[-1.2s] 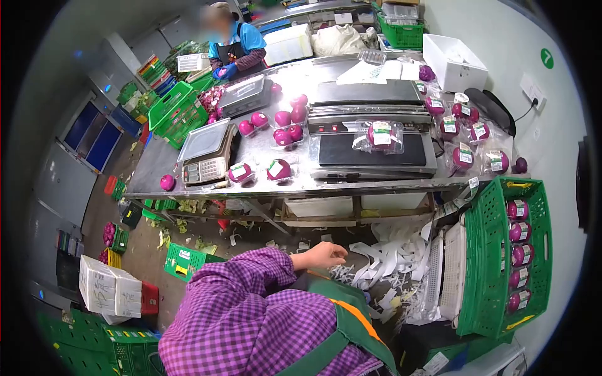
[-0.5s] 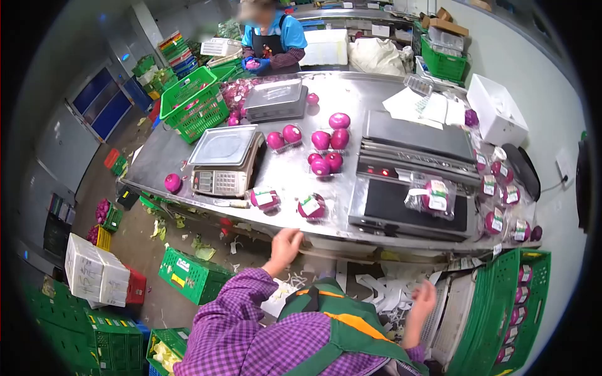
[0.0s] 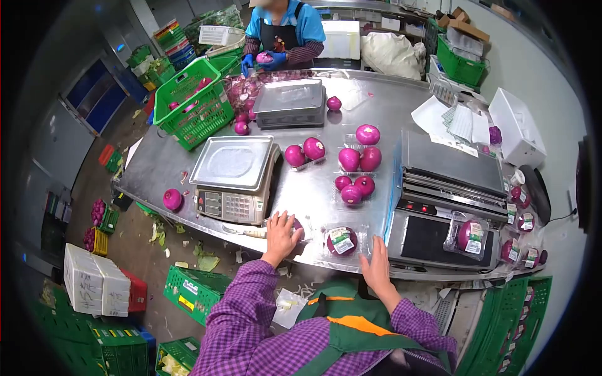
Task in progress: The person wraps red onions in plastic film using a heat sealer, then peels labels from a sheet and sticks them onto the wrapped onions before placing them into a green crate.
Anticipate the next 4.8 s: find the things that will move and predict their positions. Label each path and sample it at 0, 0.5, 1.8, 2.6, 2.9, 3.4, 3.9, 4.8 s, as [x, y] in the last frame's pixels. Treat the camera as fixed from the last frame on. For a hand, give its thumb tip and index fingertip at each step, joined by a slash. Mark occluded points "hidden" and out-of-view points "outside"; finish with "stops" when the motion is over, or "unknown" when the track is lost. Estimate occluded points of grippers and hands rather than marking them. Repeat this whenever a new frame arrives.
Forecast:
packaged red onion with label: [341, 241] [341, 241] [454, 297] [535, 290] stops
packaged red onion with label: [293, 228] [288, 232] hidden [494, 259] [527, 275] [523, 316] [515, 315] [532, 310]
left hand: [299, 231]/[292, 217] [264, 227]/[265, 228] [325, 223]/[325, 221] [507, 267]/[502, 258] [539, 270]/[538, 271] [536, 308]/[534, 304] [530, 281]/[527, 281] [448, 172]/[447, 168]
right hand: [361, 258]/[374, 238] [363, 245]/[366, 244] [480, 289]/[468, 283] [539, 300]/[536, 298] [540, 306]/[540, 303] [531, 326]/[530, 319] [524, 321]/[521, 319] [481, 327]/[469, 324]

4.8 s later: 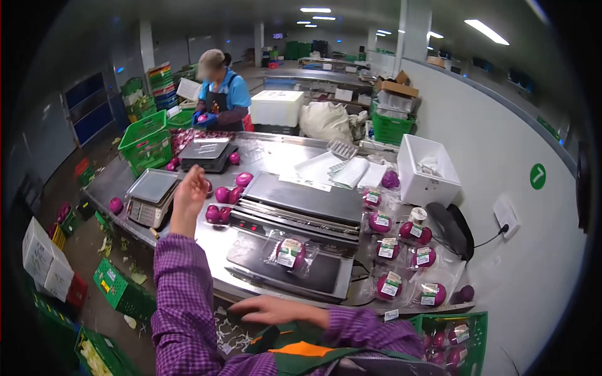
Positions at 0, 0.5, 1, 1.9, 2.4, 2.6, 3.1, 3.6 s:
left hand: [194, 169]/[197, 168] [157, 179]/[160, 181] [160, 176]/[158, 174] [178, 153]/[179, 156] [182, 117]/[183, 119] [208, 112]/[206, 115] [241, 156]/[243, 155] [247, 241]/[252, 241]
right hand: [246, 318]/[232, 308] outside outside [217, 373]/[210, 374] [224, 359]/[223, 357] [189, 345]/[177, 339] [235, 363]/[223, 361] [327, 276]/[327, 272]

